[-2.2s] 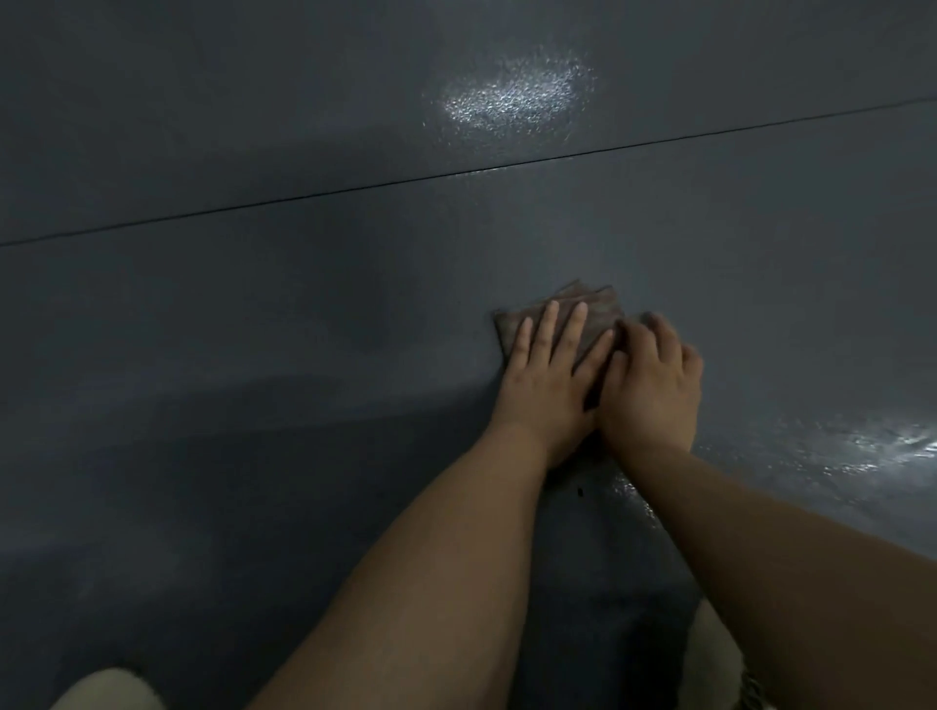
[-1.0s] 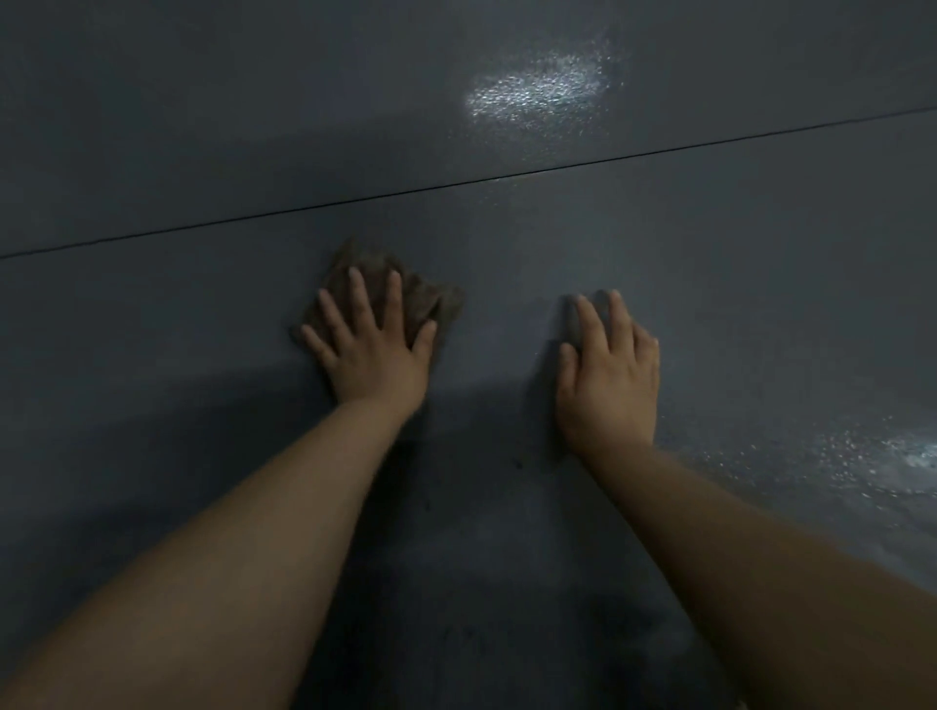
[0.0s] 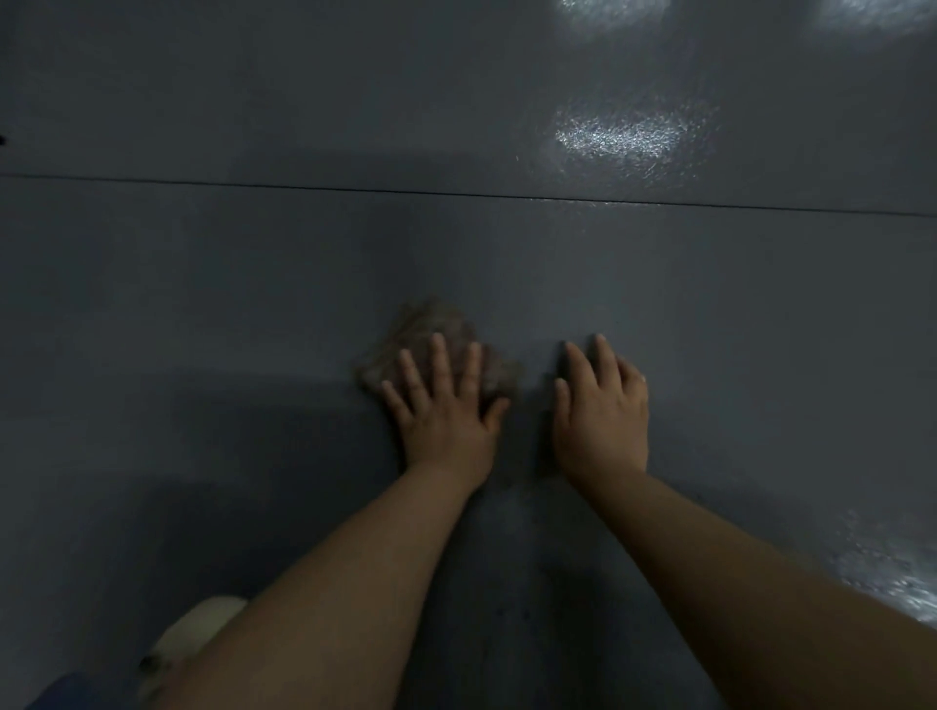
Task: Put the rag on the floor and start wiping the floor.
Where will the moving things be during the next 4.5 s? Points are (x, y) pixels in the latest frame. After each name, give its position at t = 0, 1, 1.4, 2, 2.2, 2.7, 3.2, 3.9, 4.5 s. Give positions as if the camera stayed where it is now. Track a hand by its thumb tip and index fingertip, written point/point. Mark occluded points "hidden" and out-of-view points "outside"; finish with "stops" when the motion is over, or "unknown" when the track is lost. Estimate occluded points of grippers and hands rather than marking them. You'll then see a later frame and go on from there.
brown rag: (435, 372) (334, 327) (217, 454) (154, 550) (203, 582) (208, 516) (476, 537) (477, 451) (534, 596)
left hand: (503, 392)/(468, 335) (380, 350)/(366, 297) (280, 436)/(233, 406) (205, 511)/(149, 506) (266, 537)/(207, 527) (266, 496)/(216, 473) (539, 595)/(526, 518) (438, 603)/(395, 495) (469, 618)/(438, 524)
right hand: (561, 377)/(575, 340) (402, 371)/(412, 333) (397, 386)/(408, 344) (391, 464)/(397, 416) (409, 483)/(414, 431) (450, 521)/(455, 462) (527, 522)/(542, 475) (420, 483)/(411, 426) (464, 656)/(454, 561)

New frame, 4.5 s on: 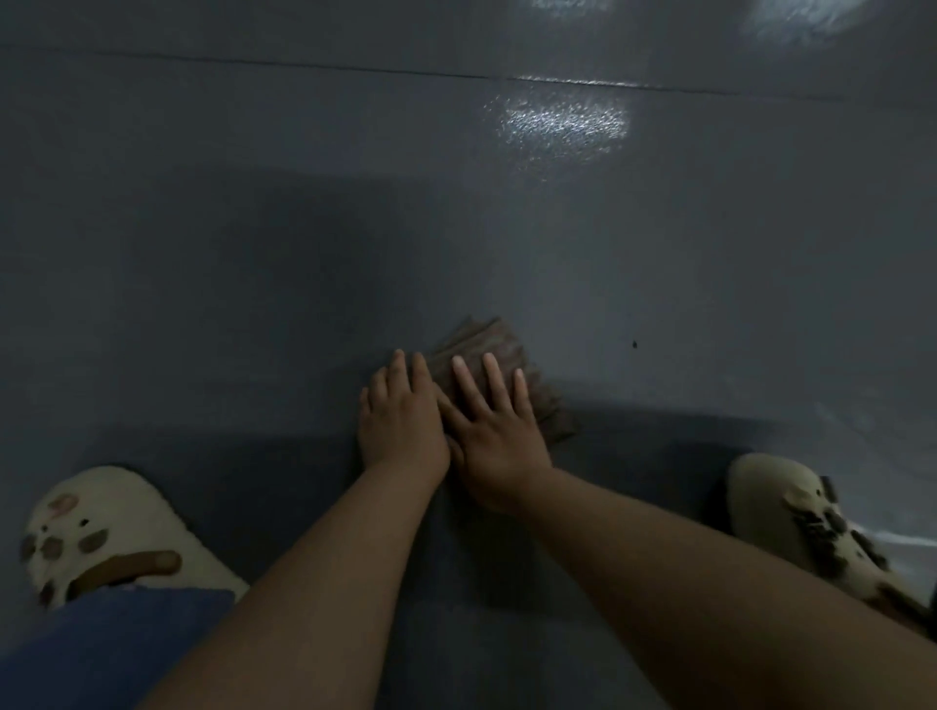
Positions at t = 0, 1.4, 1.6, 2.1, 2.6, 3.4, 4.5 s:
brown rag: (495, 392) (786, 375) (829, 394) outside (846, 381) outside outside
left hand: (440, 420)/(411, 342) (675, 437)/(643, 336) (779, 447)/(733, 342) outside (870, 433)/(833, 383) (902, 456)/(896, 368) outside
right hand: (436, 433)/(426, 377) (733, 387)/(740, 334) (771, 425)/(774, 374) (875, 479)/(910, 392) (868, 423)/(878, 353) outside/(929, 404) outside

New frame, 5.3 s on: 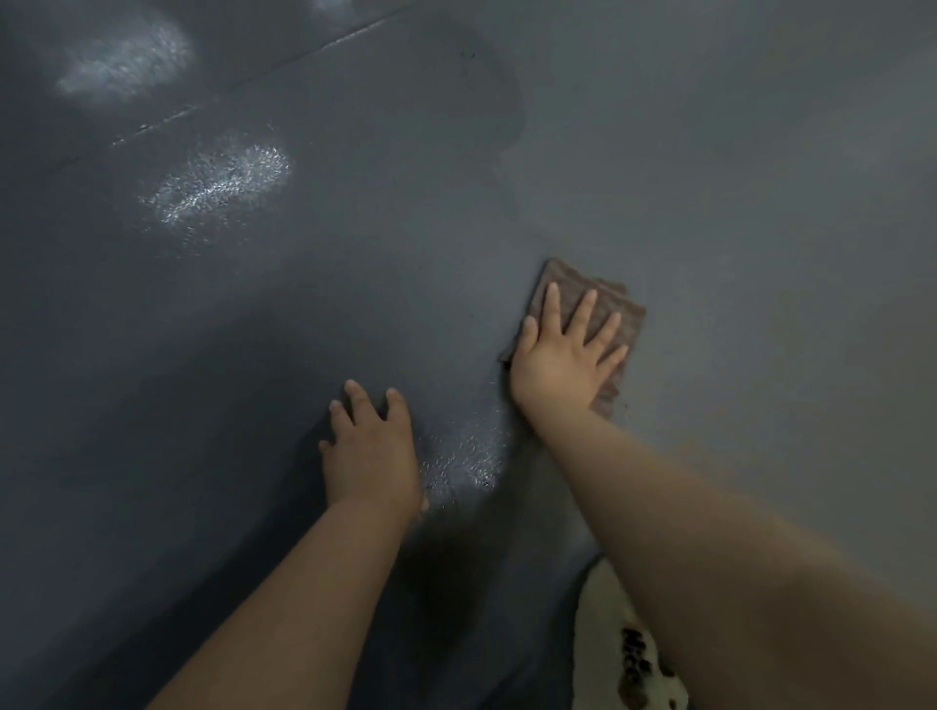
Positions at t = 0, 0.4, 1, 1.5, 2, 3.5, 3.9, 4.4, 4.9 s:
brown rag: (574, 334) (555, 286) (499, 447) (535, 271) (505, 182) (349, 573) (326, 535) outside outside
left hand: (426, 492)/(389, 380) (430, 492)/(390, 379) (422, 498)/(378, 409) (437, 449)/(396, 342) (427, 449)/(394, 345) (318, 664)/(259, 548) outside outside outside
right hand: (529, 319)/(556, 283) (511, 283)/(518, 245) (441, 431)/(459, 382) (489, 267)/(501, 228) (459, 183)/(477, 149) (290, 619)/(288, 545) (253, 564)/(270, 494) outside/(49, 694) outside

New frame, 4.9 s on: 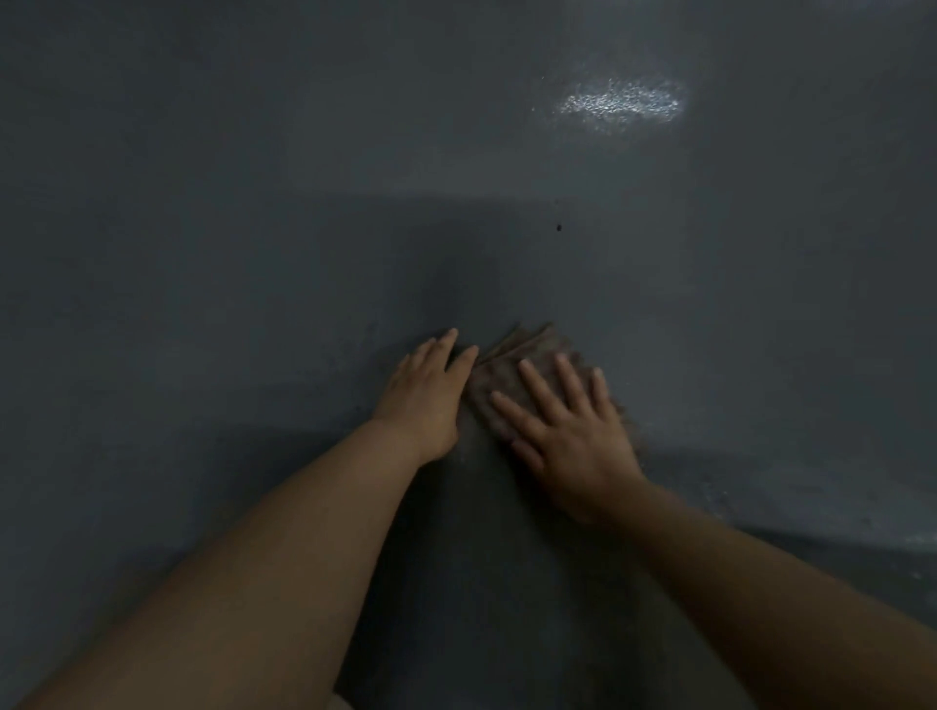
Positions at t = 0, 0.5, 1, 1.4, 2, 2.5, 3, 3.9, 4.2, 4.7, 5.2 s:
brown rag: (550, 405) (431, 429) (373, 505) (362, 493) (419, 413) (283, 345) (336, 348) (108, 377) (174, 404) (77, 523) (168, 448)
left hand: (456, 405)/(471, 330) (391, 443)/(374, 371) (369, 552)/(348, 439) (356, 539)/(332, 433) (467, 449)/(463, 384) (328, 358)/(311, 310) (363, 384)/(370, 329) (152, 365)/(120, 342) (227, 409)/(201, 363) (116, 479)/(71, 481) (213, 450)/(188, 408)
right hand: (512, 437)/(500, 381) (379, 478)/(386, 402) (451, 562)/(472, 503) (425, 527)/(437, 448) (456, 406)/(471, 365) (400, 376)/(420, 332) (354, 364)/(389, 326) (287, 407)/(307, 358) (287, 408)/(307, 357) (291, 429)/(310, 379) (314, 489)/(327, 434)

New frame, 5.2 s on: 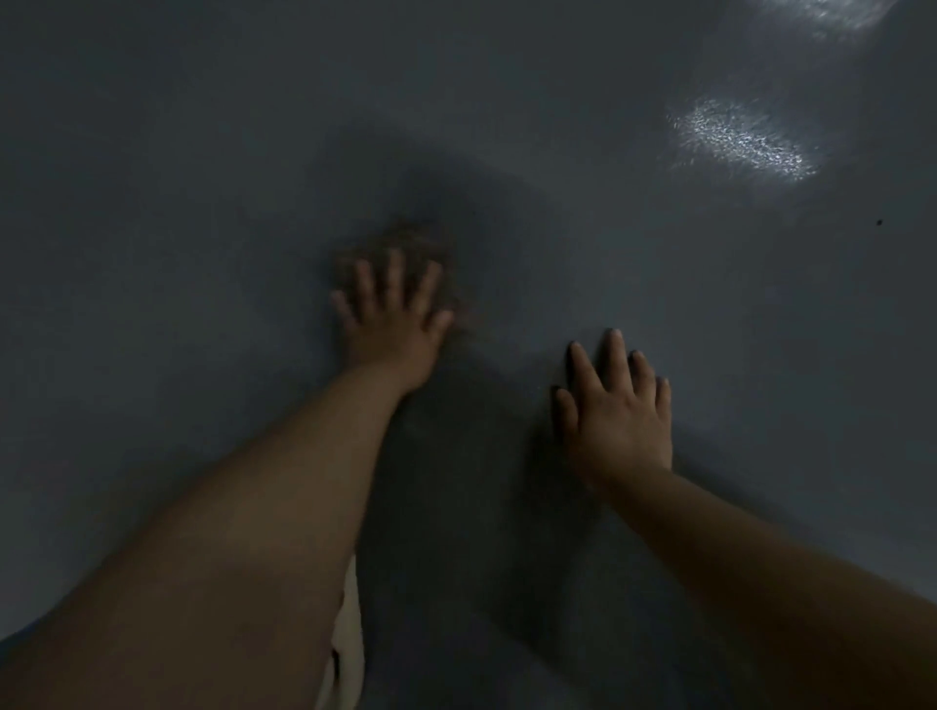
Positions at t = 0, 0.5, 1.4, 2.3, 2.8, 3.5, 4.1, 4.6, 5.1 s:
brown rag: (398, 288) (503, 391) (681, 431) (797, 563) (707, 444) (932, 531) outside outside outside
left hand: (442, 308)/(426, 258) (576, 419)/(548, 362) (709, 514)/(712, 427) (822, 571)/(769, 472) (692, 470)/(672, 408) (767, 524)/(793, 447) (886, 566)/(913, 486) outside outside
right hand: (560, 383)/(576, 336) (617, 404)/(632, 359) (730, 453)/(745, 404) (873, 669)/(877, 581) (719, 516)/(713, 454) (871, 545)/(885, 483) outside outside outside

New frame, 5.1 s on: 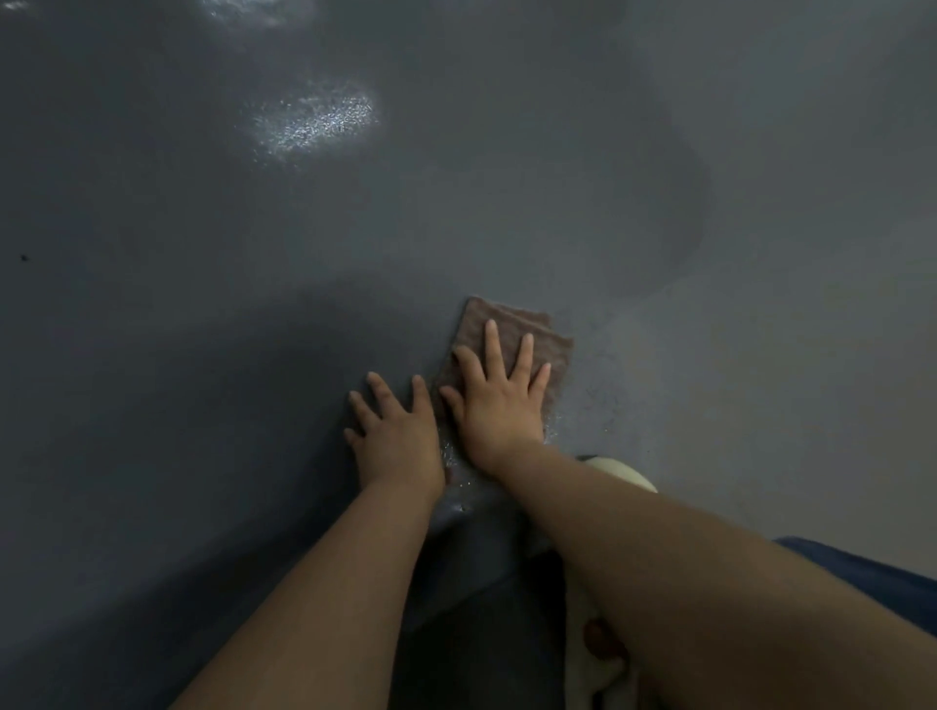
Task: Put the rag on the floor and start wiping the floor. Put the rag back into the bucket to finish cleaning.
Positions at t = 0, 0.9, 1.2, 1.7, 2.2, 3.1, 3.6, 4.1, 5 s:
brown rag: (505, 366) (599, 303) (651, 306) (572, 403) (443, 443) (296, 312) hidden hidden hidden
left hand: (441, 450)/(411, 367) (461, 466)/(416, 366) (464, 465)/(419, 365) (447, 462)/(420, 367) (370, 447)/(375, 369) (223, 346)/(198, 330) unknown
right hand: (444, 381)/(458, 334) (549, 307)/(567, 264) (603, 293)/(634, 263) (520, 365)/(573, 345) (361, 519)/(400, 429) (280, 302)/(281, 282) unknown

